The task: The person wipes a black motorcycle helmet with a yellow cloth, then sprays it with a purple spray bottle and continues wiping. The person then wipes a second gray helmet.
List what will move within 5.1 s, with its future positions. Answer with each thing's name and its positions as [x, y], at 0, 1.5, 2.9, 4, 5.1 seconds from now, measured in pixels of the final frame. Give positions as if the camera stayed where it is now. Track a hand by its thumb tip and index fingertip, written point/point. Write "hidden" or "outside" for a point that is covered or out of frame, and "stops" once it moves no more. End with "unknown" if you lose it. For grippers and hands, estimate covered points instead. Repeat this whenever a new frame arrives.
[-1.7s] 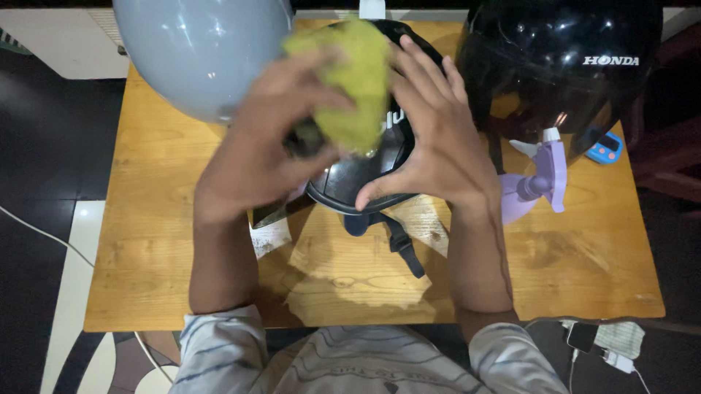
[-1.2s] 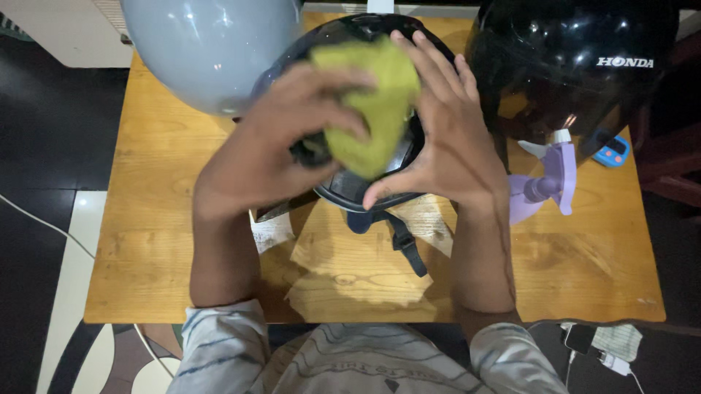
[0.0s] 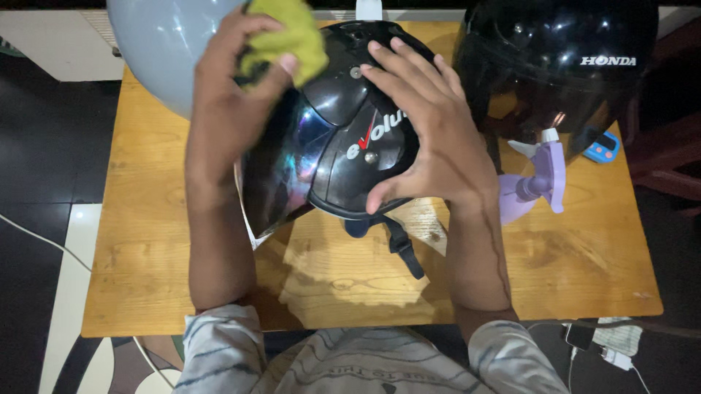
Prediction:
yellow cloth with black trim: [283, 42] [327, 100] [270, 54] [341, 112] [287, 92]
left hand: [298, 62]/[280, 26] [312, 152]/[317, 120] [282, 83]/[266, 44] [315, 165]/[319, 133] [301, 138]/[292, 73]

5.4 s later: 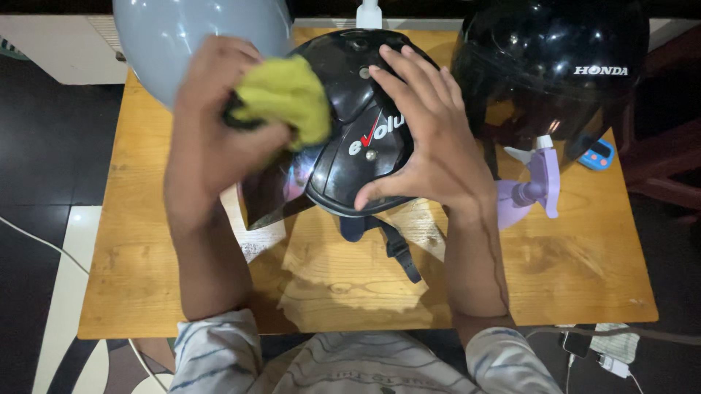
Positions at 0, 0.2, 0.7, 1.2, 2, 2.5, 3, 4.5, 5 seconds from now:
black Evolution helmet with iridescent visor: [344, 129] [350, 127] [352, 125] [349, 123] [383, 116] [378, 120] [372, 133] [368, 135] [368, 139]
yellow cloth with black trim: [283, 101] [319, 136] [339, 154] [315, 111] [452, 76] [472, 67] [435, 68] [399, 96] [441, 70]
left hand: [293, 123]/[281, 74] [317, 170]/[300, 122] [323, 191]/[347, 142] [304, 146]/[315, 87] [322, 187]/[322, 74] [306, 184]/[317, 80] [304, 186]/[318, 83] [309, 176]/[317, 86] [312, 176]/[318, 87]
right hand: [355, 211]/[372, 73] [357, 212]/[373, 72] [348, 204]/[372, 70] [357, 213]/[369, 68] [438, 90]/[460, 52] [453, 70]/[483, 34] [430, 89]/[446, 55] [426, 125]/[398, 88] [455, 101]/[425, 89]

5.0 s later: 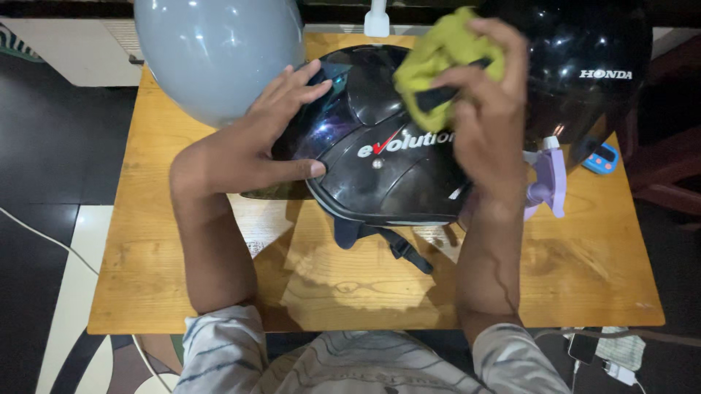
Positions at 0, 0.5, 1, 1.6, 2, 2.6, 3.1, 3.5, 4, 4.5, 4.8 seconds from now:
black Evolution helmet with iridescent visor: [375, 136] [378, 130] [383, 132] [385, 127] [386, 129] [388, 127] [389, 128] [378, 130] [373, 131] stops
yellow cloth with black trim: [447, 68] [468, 54] [448, 65] [455, 61] [455, 71] [451, 66] [467, 64] [471, 70] [441, 79] [431, 80] [360, 129]
left hand: [319, 172]/[327, 85] [323, 167]/[327, 81] [331, 169]/[332, 83] [333, 168]/[334, 80] [330, 173]/[329, 84] [330, 175]/[331, 86] [336, 173]/[337, 87] [320, 173]/[328, 87] stops
right hand: [460, 99]/[432, 87] [473, 97]/[451, 85] [410, 114]/[447, 102] [432, 110]/[450, 95] [423, 125]/[446, 102] [415, 122]/[439, 97] [442, 111]/[461, 83] [449, 100]/[469, 69] [410, 125]/[450, 70] [409, 119]/[446, 52] [354, 178]/[377, 90]

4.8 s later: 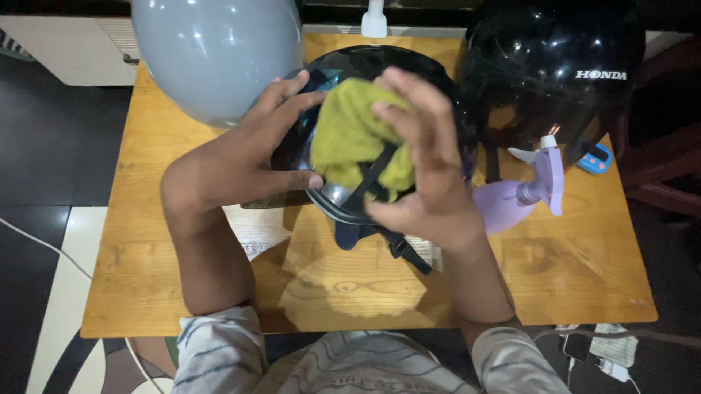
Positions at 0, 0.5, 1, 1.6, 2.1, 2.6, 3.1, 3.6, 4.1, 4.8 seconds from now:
black Evolution helmet with iridescent visor: [370, 136] [376, 138] [382, 135] [388, 133] [386, 137] [374, 142] [381, 134] [383, 136] [380, 138] [376, 140]
yellow cloth with black trim: [361, 138] [446, 88] [462, 86] [444, 87] [420, 114] [372, 138] [402, 120] [433, 94] [415, 100] [407, 117]
left hand: [319, 186]/[326, 95] [323, 190]/[331, 100] [327, 189]/[331, 101] [337, 187]/[340, 100] [332, 189]/[336, 100] [332, 188]/[334, 94] [335, 188]/[336, 99] [334, 190]/[334, 103] [332, 191]/[333, 103] [323, 193]/[327, 102]
right hand: [355, 186]/[379, 100] [432, 129]/[465, 57] [430, 125]/[480, 47] [438, 129]/[470, 59] [416, 155]/[444, 83] [378, 177]/[388, 99] [399, 164]/[421, 96] [420, 131]/[452, 63] [403, 138]/[422, 68] [406, 156]/[419, 97]

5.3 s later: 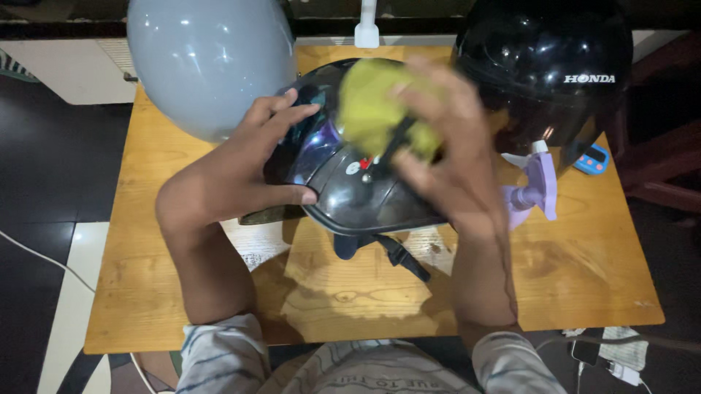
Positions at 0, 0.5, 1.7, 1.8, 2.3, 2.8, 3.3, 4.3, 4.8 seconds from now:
yellow cloth with black trim: [388, 109] [410, 87] [333, 150] [343, 137] [373, 125] [407, 101] [430, 97] [362, 147] [353, 156]
left hand: [311, 204]/[319, 108] [312, 203]/[318, 110] [307, 199]/[318, 108] [313, 197]/[320, 108] [314, 203]/[310, 98] [321, 203]/[311, 97] [322, 204]/[313, 104] [322, 199]/[319, 109] [328, 201]/[323, 111]
right hand: [398, 152]/[398, 93] [423, 121]/[408, 65] [377, 177]/[348, 157] [394, 172]/[365, 146] [413, 153]/[386, 116] [426, 133]/[408, 89] [444, 125]/[420, 106] [367, 187]/[385, 157] [348, 183]/[358, 146]

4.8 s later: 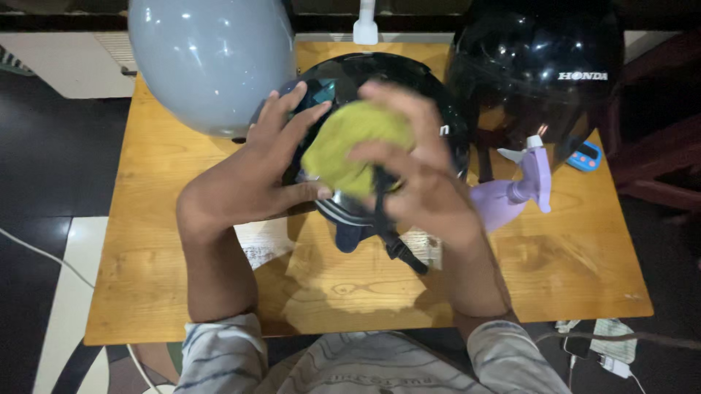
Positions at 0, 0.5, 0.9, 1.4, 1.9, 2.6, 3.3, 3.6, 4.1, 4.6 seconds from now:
black Evolution helmet with iridescent visor: [370, 140] [376, 137] [373, 137] [383, 141] [378, 148] [366, 143] [360, 143] [373, 141] [374, 126] [362, 128]
yellow cloth with black trim: [356, 149] [384, 110] [365, 113] [396, 119] [382, 112] [250, 158] [246, 162] [294, 175] [324, 166] [354, 150]
left hand: [330, 194]/[327, 104] [330, 194]/[324, 105] [323, 195]/[308, 87] [368, 154]/[410, 101] [402, 132]/[411, 68] [257, 171]/[233, 137] [256, 180]/[265, 150] [307, 196]/[289, 151] [322, 168]/[301, 118] [347, 190]/[375, 144]
right hand: [351, 176]/[362, 139] [379, 152]/[378, 110] [390, 153]/[359, 111] [372, 207]/[443, 49] [376, 215]/[406, 76] [392, 132]/[386, 80] [381, 157]/[418, 70] [438, 178]/[458, 93] [460, 156]/[458, 90] [447, 145]/[443, 103]

